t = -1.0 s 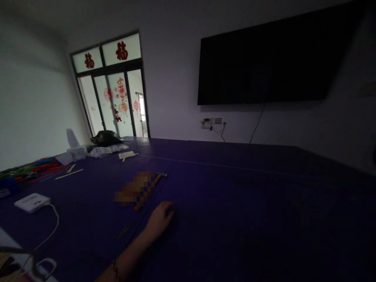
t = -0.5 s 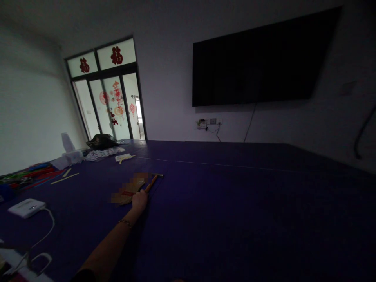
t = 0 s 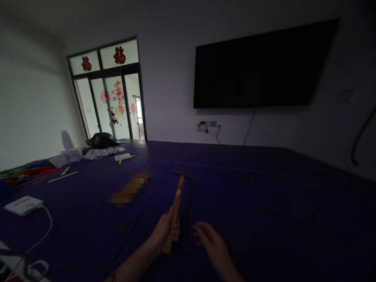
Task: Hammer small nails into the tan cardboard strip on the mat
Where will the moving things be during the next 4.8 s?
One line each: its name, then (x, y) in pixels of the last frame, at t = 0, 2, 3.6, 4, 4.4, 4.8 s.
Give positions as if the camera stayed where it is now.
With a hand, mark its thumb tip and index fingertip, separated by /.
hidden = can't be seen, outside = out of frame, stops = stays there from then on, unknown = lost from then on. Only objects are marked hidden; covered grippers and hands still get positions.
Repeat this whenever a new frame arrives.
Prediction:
hammer with wooden handle: (177, 202) (245, 232) (246, 238) (246, 238) (245, 233) (245, 237)
tan cardboard strip with red stripes: (130, 190) (130, 190) hidden (144, 181) (196, 219) (198, 221)
left hand: (172, 204)/(179, 220) outside unknown
right hand: (196, 225)/(190, 228) (234, 214)/(239, 220) (189, 225)/(190, 227) (216, 212)/(216, 212) (242, 219)/(237, 217) (215, 207)/(208, 208)

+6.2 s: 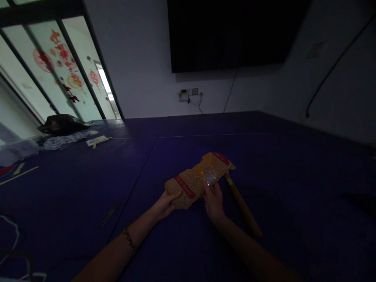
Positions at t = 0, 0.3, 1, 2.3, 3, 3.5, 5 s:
tan cardboard strip with red stripes: (197, 179) (195, 181) (168, 179) (186, 195) (184, 196) stops
left hand: (181, 193)/(181, 184) (176, 191)/(183, 186) (174, 184)/(174, 180) (185, 203)/(188, 189) (185, 203)/(189, 190) (185, 205)/(189, 191) (174, 188)/(178, 187)
right hand: (205, 182)/(207, 176) (205, 181)/(205, 176) (196, 186)/(192, 181) (202, 185)/(203, 188) (201, 187)/(198, 181) (194, 194)/(189, 186) (196, 193)/(190, 186)

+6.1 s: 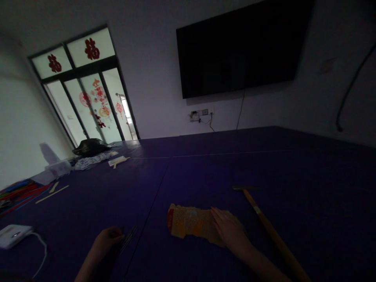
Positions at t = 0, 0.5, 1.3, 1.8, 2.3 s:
small metal nail: hidden hidden (175, 207) (221, 212) (222, 215)
left hand: (127, 234)/(122, 240) (123, 236)/(121, 243) (174, 207)/(173, 209) (222, 212)/(224, 217) (221, 216)/(225, 220)
right hand: (217, 221)/(210, 212) (216, 221)/(210, 212) (216, 220)/(217, 204) (217, 221)/(222, 204) (218, 222)/(222, 205)

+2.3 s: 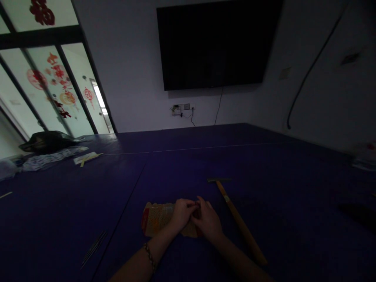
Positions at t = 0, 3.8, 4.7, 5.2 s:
hammer with wooden handle: (233, 210) hidden (232, 197) (235, 197)
left hand: (196, 208)/(199, 211) (202, 210)/(201, 209) (191, 214)/(190, 198) (85, 244)/(89, 244)

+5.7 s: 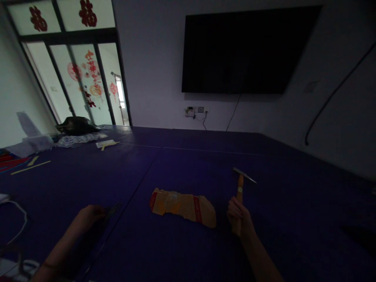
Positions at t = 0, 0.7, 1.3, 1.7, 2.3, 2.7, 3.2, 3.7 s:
hammer with wooden handle: (239, 198) (237, 198) (233, 199) (232, 199) (223, 197) stops
small metal nail: hidden hidden (145, 188) (195, 194) (198, 201) stops
left hand: (104, 215)/(104, 220) (106, 212)/(106, 217) (144, 187)/(145, 186) (196, 195)/(195, 195) (199, 203)/(200, 203) stops
right hand: (232, 199)/(239, 209) (230, 200)/(236, 208) (225, 200)/(230, 208) (225, 200)/(231, 209) (216, 202)/(218, 205) stops

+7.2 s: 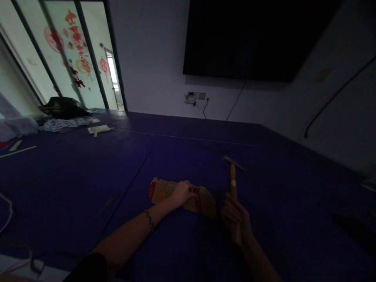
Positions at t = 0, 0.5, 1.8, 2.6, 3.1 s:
hammer with wooden handle: (234, 194) (235, 193) (238, 193) (227, 194) (224, 196)
left hand: (198, 196)/(197, 192) (125, 189)/(127, 191) unknown
right hand: (230, 198)/(235, 205) (227, 199)/(230, 202) (231, 198)/(234, 202) (221, 200)/(223, 205) (219, 202)/(222, 207)

